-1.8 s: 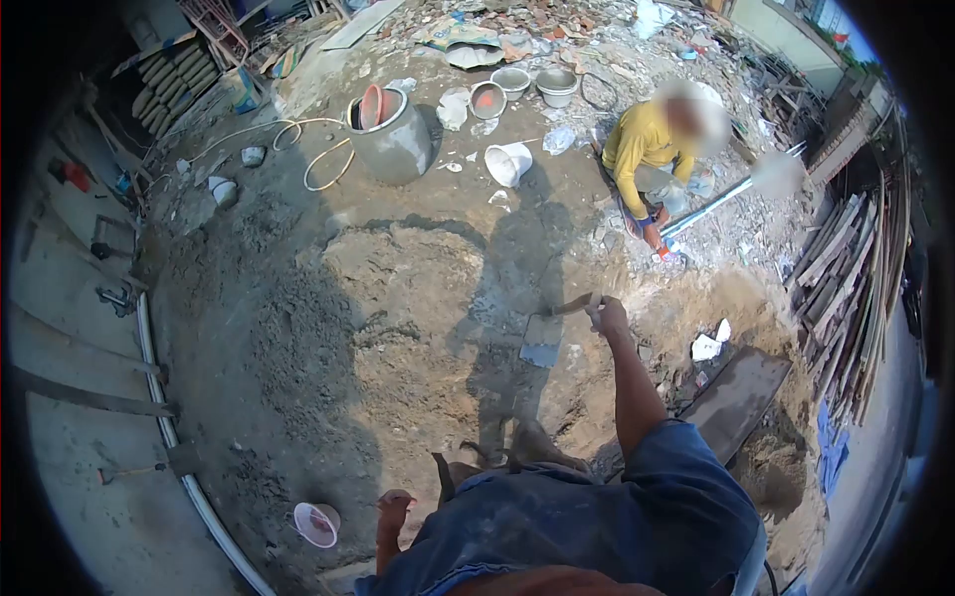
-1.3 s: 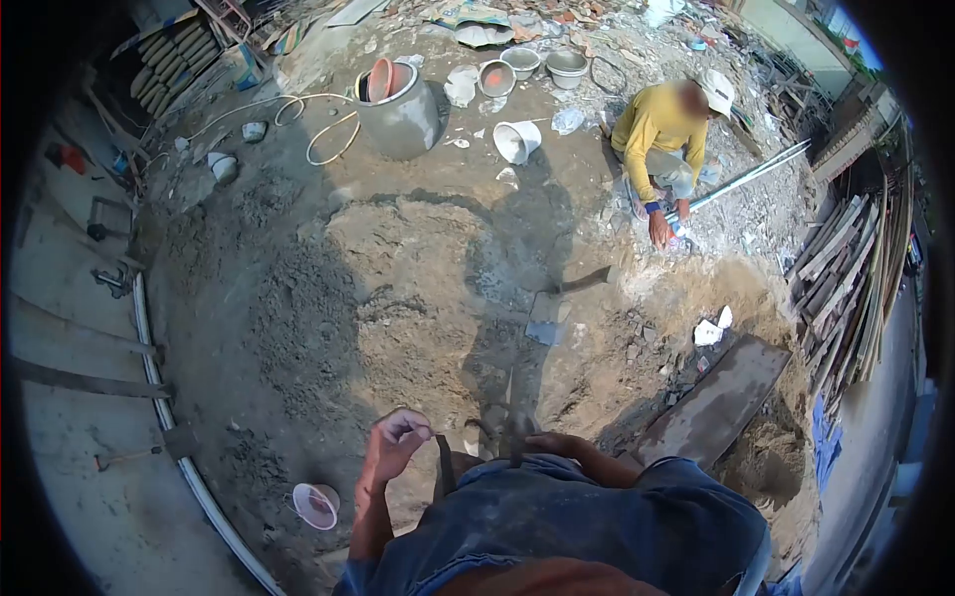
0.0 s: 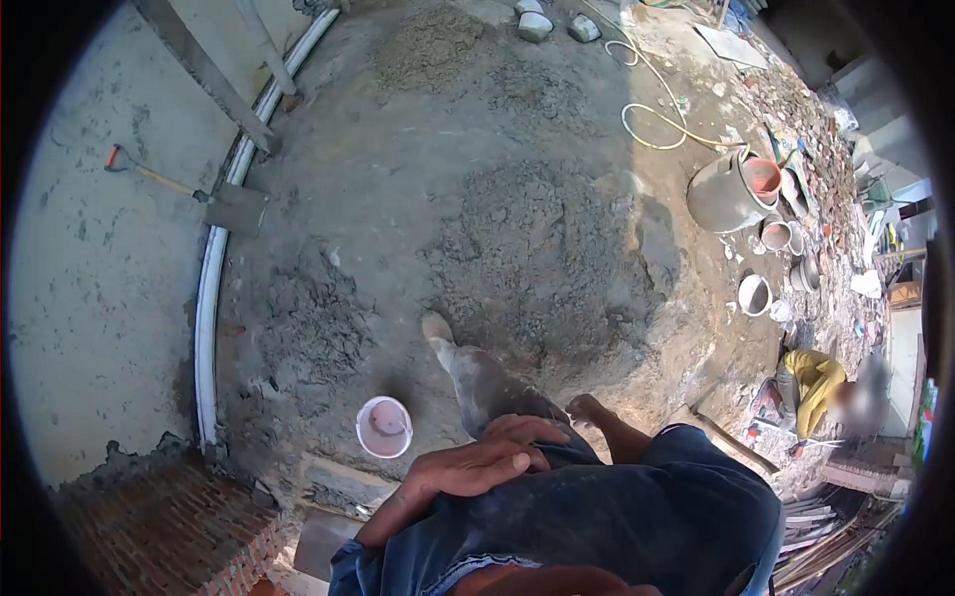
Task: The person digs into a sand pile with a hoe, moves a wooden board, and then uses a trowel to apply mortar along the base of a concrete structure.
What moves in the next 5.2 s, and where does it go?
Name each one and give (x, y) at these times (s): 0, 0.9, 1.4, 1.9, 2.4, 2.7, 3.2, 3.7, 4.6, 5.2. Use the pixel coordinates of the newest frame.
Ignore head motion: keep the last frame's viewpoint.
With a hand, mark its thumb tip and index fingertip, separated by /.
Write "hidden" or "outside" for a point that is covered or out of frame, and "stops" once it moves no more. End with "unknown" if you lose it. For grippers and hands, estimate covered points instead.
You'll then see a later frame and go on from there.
pointed trowel with wooden handle: hidden hidden hidden hidden hidden hidden hidden hidden outside (307, 3)
left hand: (527, 458)/(543, 471) (283, 180)/(286, 189) (292, 21)/(294, 24) (313, 5)/(311, 10) outside outside outside outside outside outside
right hand: (565, 408)/(568, 409) (480, 116)/(482, 120) (418, 62)/(425, 64) outside outside outside outside outside outside outside

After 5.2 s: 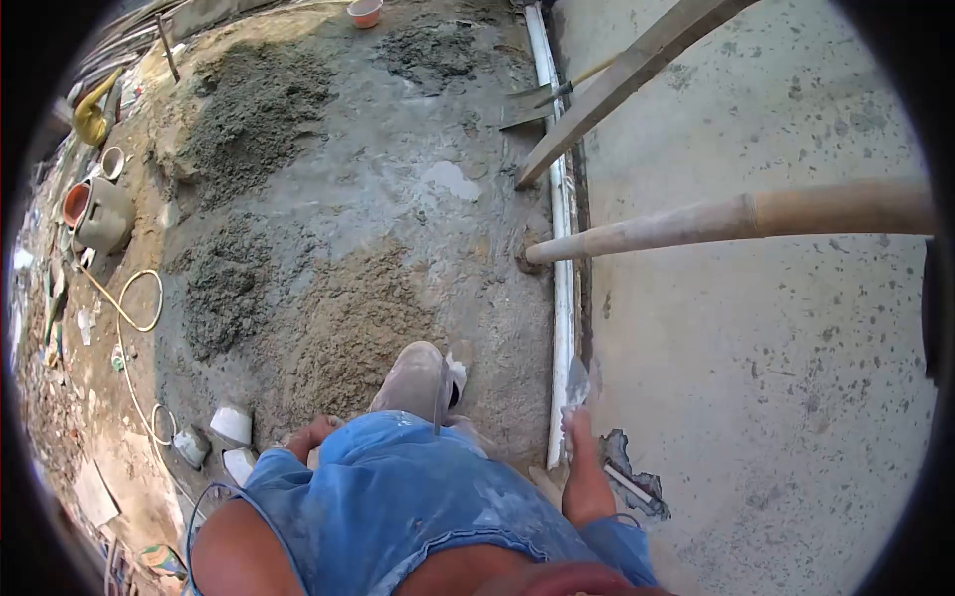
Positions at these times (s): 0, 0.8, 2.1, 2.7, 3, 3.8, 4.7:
pointed trowel with wooden handle: (576, 390) (462, 31) outside outside outside outside outside
left hand: (336, 429)/(339, 431) (287, 178)/(290, 183) outside outside outside outside outside
right hand: (559, 406)/(563, 411) (461, 37)/(469, 41) outside outside outside outside outside

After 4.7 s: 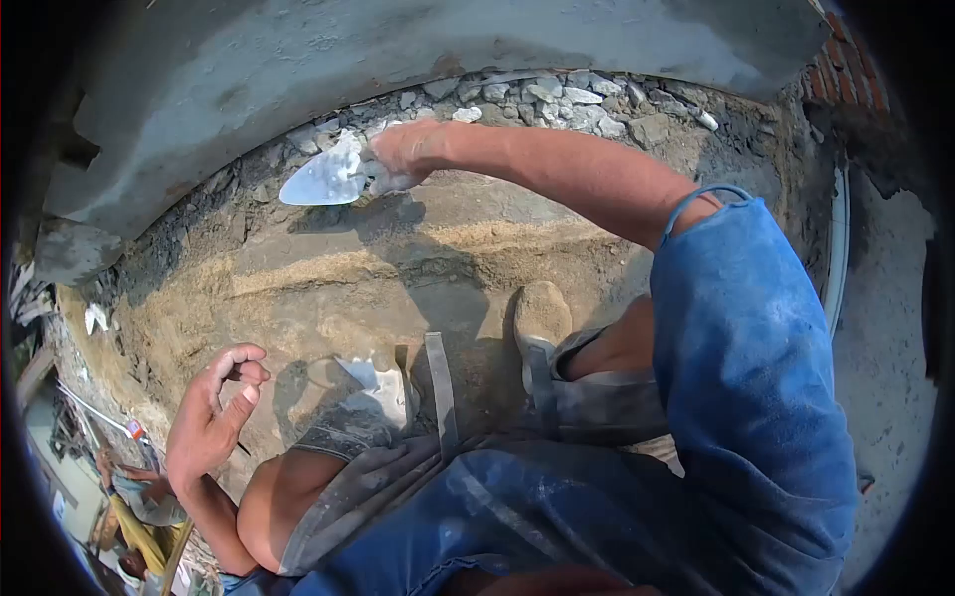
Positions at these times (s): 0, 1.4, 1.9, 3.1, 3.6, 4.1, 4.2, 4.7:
pointed trowel with wooden handle: (340, 177) (650, 145) (598, 146) (625, 189) (585, 175) (517, 201) (490, 201) (410, 166)
left hand: (263, 383)/(259, 350) (222, 408)/(222, 397) (238, 311)/(231, 279) (248, 345)/(243, 324) (243, 356)/(240, 334) (263, 327)/(263, 300) (272, 316)/(270, 284) (299, 310)/(298, 284)
right hand: (371, 187)/(370, 157) (663, 160)/(663, 158) (592, 147)/(594, 164) (624, 192)/(613, 204) (580, 185)/(570, 204) (525, 203)/(523, 221) (497, 197)/(497, 215) (443, 196)/(445, 164)

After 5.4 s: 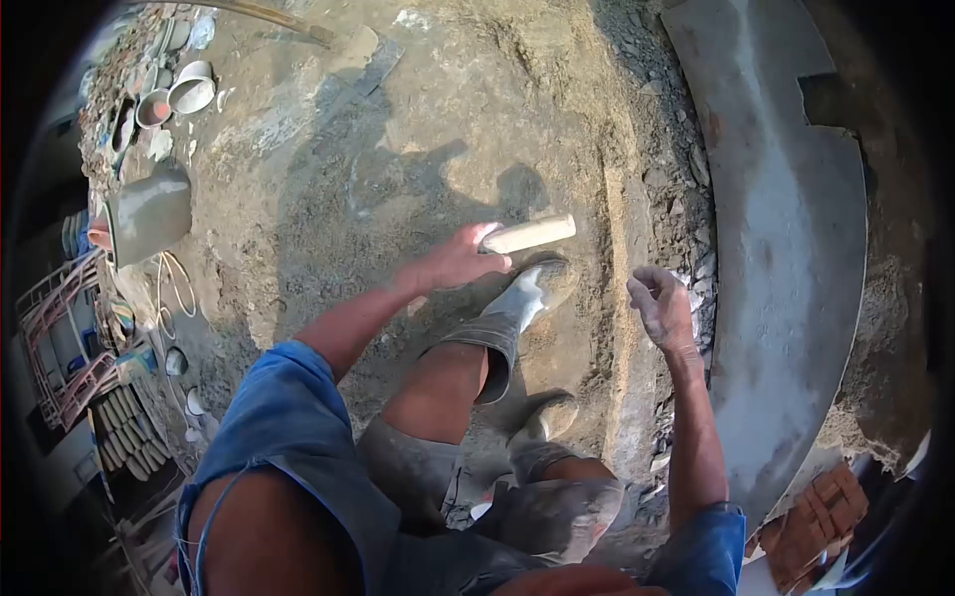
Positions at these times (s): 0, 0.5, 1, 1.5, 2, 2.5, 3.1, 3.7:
long-handled wooden hoe: (276, 18) (276, 18) (276, 18) outside (660, 60) (815, 319) (683, 387) (659, 399)
pointed trowel with wooden handle: (504, 238) (184, 287) (239, 272) stops
left hand: (508, 255)/(510, 232) (194, 283)/(197, 281) (249, 262)/(246, 267) (505, 521)/(512, 517) (427, 475)/(444, 465) (481, 493)/(484, 459) (683, 526)/(673, 525) (689, 521)/(682, 517)
right hand: (630, 283)/(639, 273) (322, 163)/(337, 149) (196, 133)/(200, 126) (338, 13)/(351, 11) (636, 78)/(665, 66) (793, 400)/(806, 398) (697, 361)/(709, 351) (662, 333)/(683, 313)

